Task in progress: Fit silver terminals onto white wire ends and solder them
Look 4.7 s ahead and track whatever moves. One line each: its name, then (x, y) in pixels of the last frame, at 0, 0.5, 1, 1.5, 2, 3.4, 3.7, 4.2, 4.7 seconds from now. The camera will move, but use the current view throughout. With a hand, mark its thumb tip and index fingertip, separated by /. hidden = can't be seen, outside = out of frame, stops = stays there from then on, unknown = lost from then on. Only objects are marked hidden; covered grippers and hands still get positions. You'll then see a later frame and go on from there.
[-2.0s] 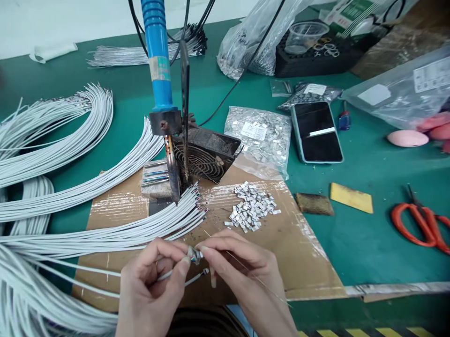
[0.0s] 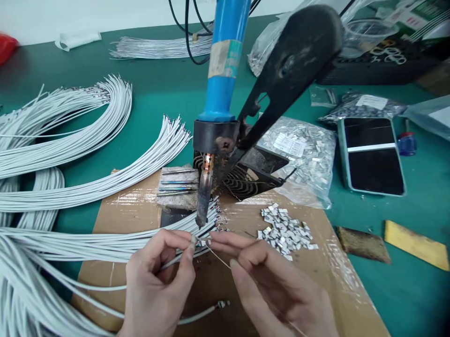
white wire: (171, 262) (171, 260) (172, 259) (171, 252) (171, 246) stops
silver terminal: (205, 242) (203, 240) (203, 239) (203, 232) (204, 228) stops
thin solder wire: (243, 278) (244, 277) (251, 278) (252, 276) stops
left hand: (194, 248)/(191, 257) (195, 246)/(190, 254) (193, 246)/(192, 255) (193, 237)/(190, 244) (190, 229)/(191, 236) (192, 231)/(189, 238) (196, 229)/(191, 236) (193, 232)/(188, 237) (192, 234)/(187, 237)
right hand: (228, 259)/(231, 286) (224, 253)/(230, 279) (225, 253)/(230, 278) (223, 245)/(230, 269) (226, 240)/(230, 265) stops

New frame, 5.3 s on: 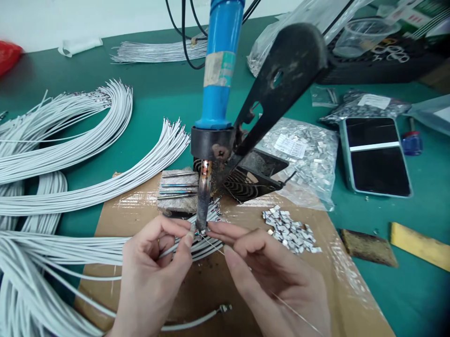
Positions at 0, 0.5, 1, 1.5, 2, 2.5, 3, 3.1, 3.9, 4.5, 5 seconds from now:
left hand: (195, 240)/(190, 242) (193, 236)/(191, 241) (189, 233)/(188, 243) (188, 233)/(187, 243) (199, 239)/(191, 245) (198, 240)/(191, 245) (198, 239)/(192, 243) (197, 239)/(191, 244) (192, 239)/(190, 245) (193, 237)/(192, 247) (191, 233)/(188, 244)
right hand: (223, 244)/(227, 268) (221, 244)/(225, 269) (221, 243)/(226, 265) (221, 246)/(225, 267) (220, 246)/(224, 265) (218, 243)/(224, 264) stops

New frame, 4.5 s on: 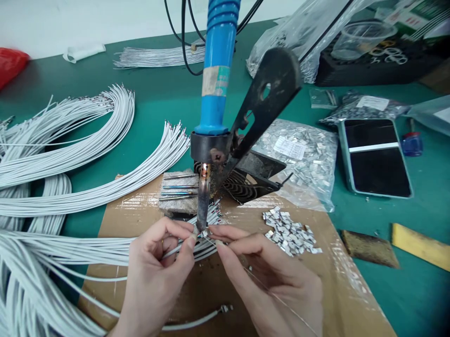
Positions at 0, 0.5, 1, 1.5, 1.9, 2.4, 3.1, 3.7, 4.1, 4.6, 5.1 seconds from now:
white wire: (172, 252) (172, 253) (171, 250) (175, 263) (182, 279) (194, 311) (193, 313) (193, 313) hidden hidden hidden
silver terminal: (205, 234) (205, 233) (204, 232) (204, 236) (213, 255) (236, 305) (239, 321) stops
thin solder wire: (255, 278) (255, 281) (253, 278) (256, 289) (277, 311) (363, 308) outside (284, 336) outside outside outside
white wire: hidden hidden hidden hidden hidden hidden outside (179, 293) (179, 295) (180, 298) (180, 302)
silver terminal: hidden hidden hidden hidden hidden (253, 267) (246, 270) (219, 288) (211, 292) (212, 295) (236, 297)
left hand: (195, 237)/(193, 247) (192, 233)/(189, 244) (192, 231)/(191, 242) (190, 250)/(194, 256) (195, 266)/(202, 276) (163, 284)/(179, 277) outside (212, 279)/(208, 297) (212, 283)/(200, 302) (212, 285)/(198, 307) (216, 294)/(200, 310)
right hand: (217, 243)/(222, 263) (219, 244)/(222, 261) (216, 243)/(218, 259) (219, 249)/(221, 264) (282, 244)/(265, 255) (376, 273)/(303, 265) (252, 271)/(250, 273) (221, 284)/(218, 293) (212, 289)/(202, 288) (214, 292)/(206, 294) (238, 286)/(230, 284)

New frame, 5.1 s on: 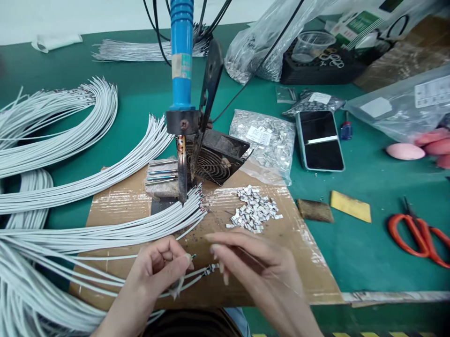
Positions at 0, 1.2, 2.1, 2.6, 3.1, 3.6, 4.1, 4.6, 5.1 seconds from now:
thin solder wire: (264, 268) (264, 277) (250, 287) (241, 278) (245, 276) (256, 274) (247, 281) (245, 280) (242, 287)
white wire: (167, 264) (169, 269) (171, 277) (168, 272) (169, 268) (168, 266) (167, 267) (169, 267) (170, 270)
silver terminal: (213, 251) (213, 252) (201, 273) (197, 261) (198, 261) (208, 255) (199, 258) stops
left hand: (196, 250)/(185, 270) (198, 252)/(185, 275) (207, 264)/(186, 285) (193, 250)/(190, 272) (195, 254)/(190, 259) (193, 253)/(188, 260) stops
right hand: (215, 244)/(207, 241) (213, 247)/(203, 250) (198, 270)/(194, 280) (196, 255)/(192, 267) (199, 256)/(191, 253) (206, 247)/(201, 254) (202, 260)/(194, 256) (198, 255)/(192, 252) (196, 257)/(192, 266)

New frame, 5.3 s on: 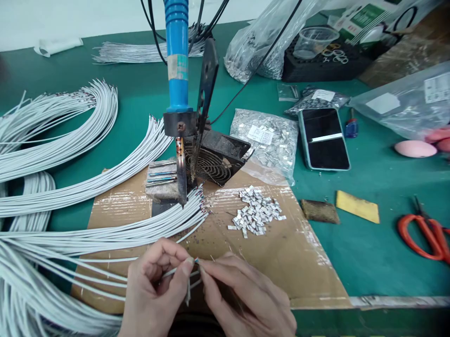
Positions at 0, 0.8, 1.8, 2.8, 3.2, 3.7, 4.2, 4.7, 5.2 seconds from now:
thin solder wire: (241, 305) (256, 278) (235, 247) (226, 242) (228, 238) stops
white wire: (169, 272) (171, 266) (173, 255) (162, 228) (160, 223) stops
silver terminal: (198, 263) (205, 252) (205, 243) (189, 213) (188, 208) stops
left hand: (201, 260)/(189, 269) (196, 255)/(190, 264) (195, 245)/(191, 253) (187, 219)/(182, 224) (185, 212)/(178, 216) (182, 207)/(175, 214) (179, 209)/(174, 216) (175, 207)/(174, 216) (175, 207)/(174, 215)
right hand: (206, 266)/(195, 264) (207, 249)/(201, 242) (235, 233)/(216, 217) (208, 221)/(212, 235) (203, 214)/(208, 228) stops

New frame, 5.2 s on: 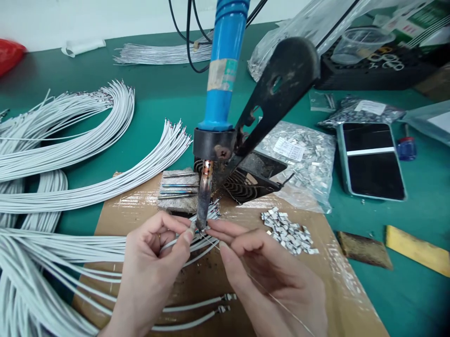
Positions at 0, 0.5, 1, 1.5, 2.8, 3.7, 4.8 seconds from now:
left hand: (189, 227)/(188, 238) (190, 228)/(188, 239) (195, 234)/(189, 241) (190, 230)/(187, 241) (197, 232)/(190, 243) (195, 234)/(190, 244) (195, 230)/(189, 241)
right hand: (221, 241)/(227, 264) (220, 242)/(227, 265) (220, 242)/(225, 265) (220, 242)/(225, 265) (217, 241)/(222, 263) (216, 241)/(222, 262) (215, 244)/(218, 260)

